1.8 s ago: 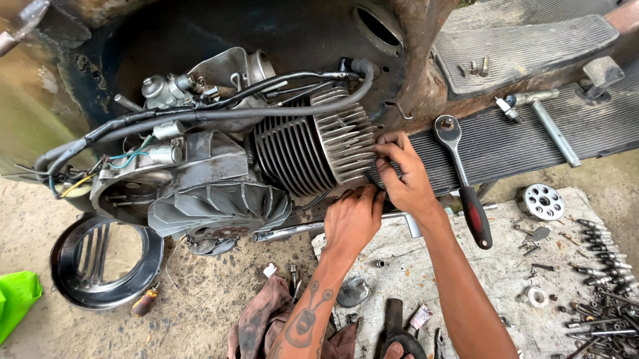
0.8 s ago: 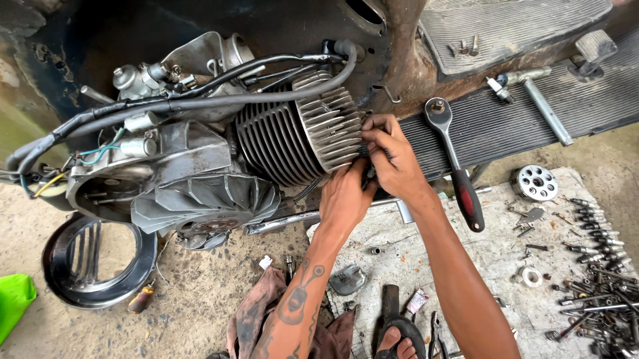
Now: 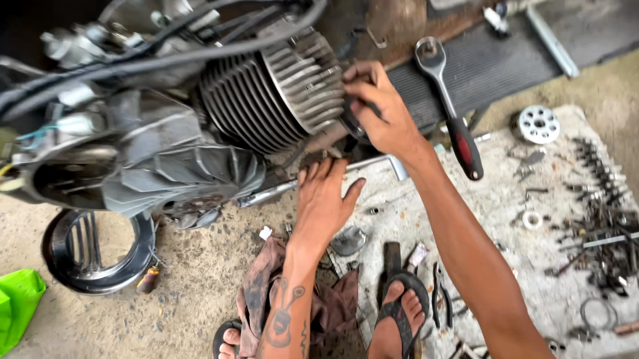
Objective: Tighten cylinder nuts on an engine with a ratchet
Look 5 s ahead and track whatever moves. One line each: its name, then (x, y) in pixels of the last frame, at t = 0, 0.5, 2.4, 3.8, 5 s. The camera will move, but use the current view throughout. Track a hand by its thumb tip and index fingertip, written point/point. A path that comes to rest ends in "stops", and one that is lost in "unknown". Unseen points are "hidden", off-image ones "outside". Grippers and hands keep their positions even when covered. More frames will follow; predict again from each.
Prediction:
left hand: (360, 182)/(346, 166) (367, 188)/(356, 159) (412, 344)/(437, 336) (344, 156)/(346, 165) (355, 155)/(355, 163)

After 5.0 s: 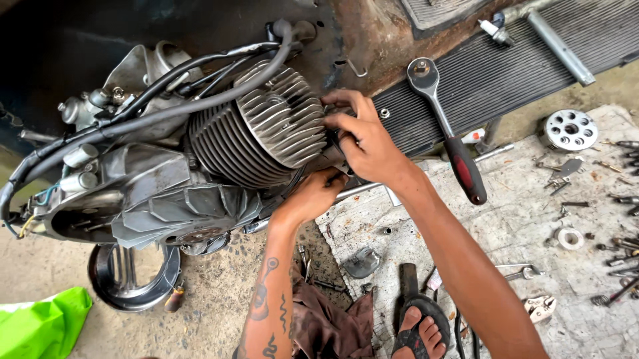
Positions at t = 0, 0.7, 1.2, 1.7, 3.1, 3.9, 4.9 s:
left hand: (346, 179)/(350, 185) (351, 181)/(350, 183) (354, 185)/(347, 187) (352, 171)/(348, 173) (340, 169)/(349, 165) (338, 167)/(347, 166) (333, 162)/(340, 174)
right hand: (340, 131)/(322, 126) (352, 141)/(320, 124) (346, 139)/(318, 126) (336, 143)/(322, 127) (333, 147)/(321, 130) (321, 162)/(318, 132) (314, 168)/(318, 130)

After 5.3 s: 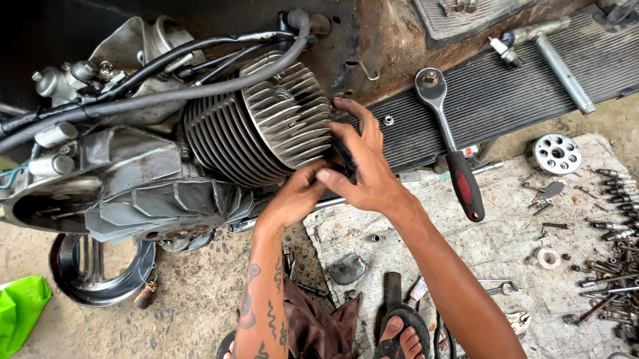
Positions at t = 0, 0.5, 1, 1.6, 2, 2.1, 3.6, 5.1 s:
left hand: (338, 170)/(339, 180) (332, 170)/(340, 179) (328, 180)/(340, 178) (332, 186)/(330, 189) (310, 180)/(311, 192) (313, 179)/(310, 197) (308, 179)/(312, 190) (307, 178)/(311, 193)
right hand: (317, 173)/(321, 131) (316, 173)/(319, 133) (319, 175)/(320, 134) (355, 151)/(323, 135) (363, 159)/(324, 135) (364, 156)/(323, 137) (359, 146)/(323, 134) (373, 140)/(323, 128)

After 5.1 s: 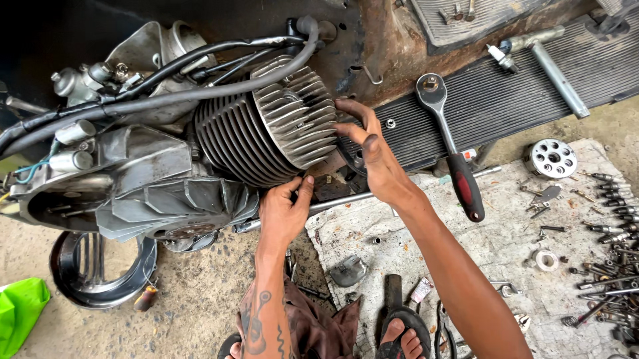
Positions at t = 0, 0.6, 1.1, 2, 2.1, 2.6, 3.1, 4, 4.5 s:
right hand: (374, 139)/(326, 129) (355, 145)/(326, 134) (372, 141)/(323, 127) (369, 144)/(327, 134) (364, 143)/(325, 134) (357, 147)/(323, 131) (389, 128)/(387, 118) (330, 81)/(320, 78) (330, 90)/(327, 93)

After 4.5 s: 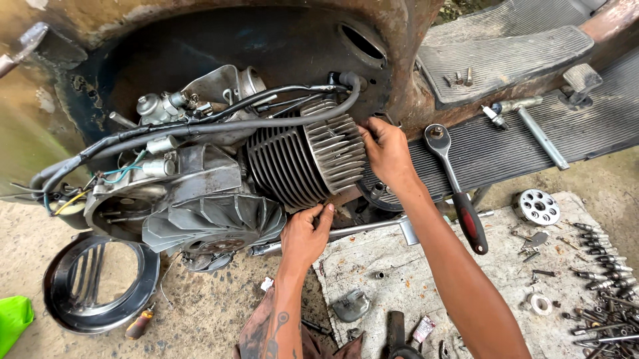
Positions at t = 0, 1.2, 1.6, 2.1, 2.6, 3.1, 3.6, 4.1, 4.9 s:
right hand: (359, 128)/(355, 131) (365, 140)/(350, 142) (364, 139)/(346, 135) (368, 141)/(352, 143) (366, 147)/(352, 151) (366, 153)/(341, 138) (370, 149)/(351, 148) (365, 137)/(353, 141) (361, 142)/(337, 132)

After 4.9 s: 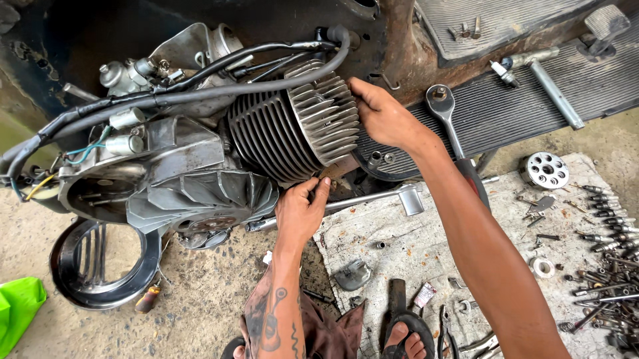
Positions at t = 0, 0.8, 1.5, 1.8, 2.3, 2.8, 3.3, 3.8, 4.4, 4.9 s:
chrome socket: (375, 158) (375, 158) (375, 158) (375, 158) (375, 158) (375, 158) (375, 158) (375, 158) (374, 172) (380, 171)
small silver hex nut: hidden hidden hidden hidden hidden hidden (376, 141) (350, 168) (356, 168) (363, 166)
left hand: (326, 181)/(326, 198) (327, 180)/(328, 198) (328, 176)/(327, 197) (326, 177)/(327, 197) (327, 181)/(325, 200) (328, 183)/(329, 200) (364, 189)/(361, 176) (349, 174)/(351, 167) (354, 175)/(352, 170) (365, 177)/(361, 167)
right hand: (354, 107)/(327, 97) (363, 104)/(341, 93) (356, 104)/(340, 108) (361, 103)/(351, 105) (355, 100)/(345, 97) (354, 101)/(344, 94) (378, 145)/(385, 125) (375, 168)/(380, 144) (369, 180)/(372, 160) (375, 177)/(378, 156)

